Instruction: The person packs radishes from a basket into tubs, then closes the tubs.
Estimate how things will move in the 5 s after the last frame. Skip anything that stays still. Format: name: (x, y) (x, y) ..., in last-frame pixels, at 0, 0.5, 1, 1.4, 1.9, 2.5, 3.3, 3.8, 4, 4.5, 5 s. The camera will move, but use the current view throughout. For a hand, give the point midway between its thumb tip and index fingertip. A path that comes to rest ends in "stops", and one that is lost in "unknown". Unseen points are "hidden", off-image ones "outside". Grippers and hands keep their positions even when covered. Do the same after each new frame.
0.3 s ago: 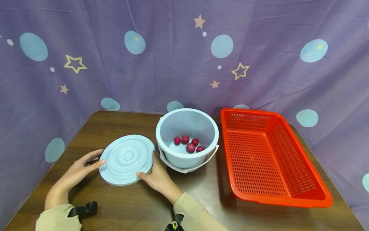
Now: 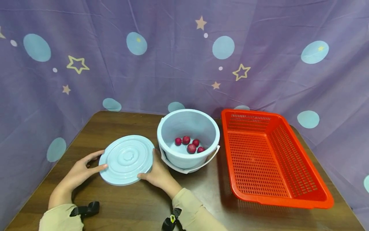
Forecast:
light blue round plastic lid: (127, 159) (127, 159) (125, 157) (119, 155) (109, 149) (107, 142) (148, 129) (172, 129) (178, 128) (186, 128) (188, 131)
left hand: (102, 157) (104, 160) (100, 157) (90, 155) (74, 151) (65, 148) (110, 129) (136, 127) (143, 127) (154, 128) (156, 129)

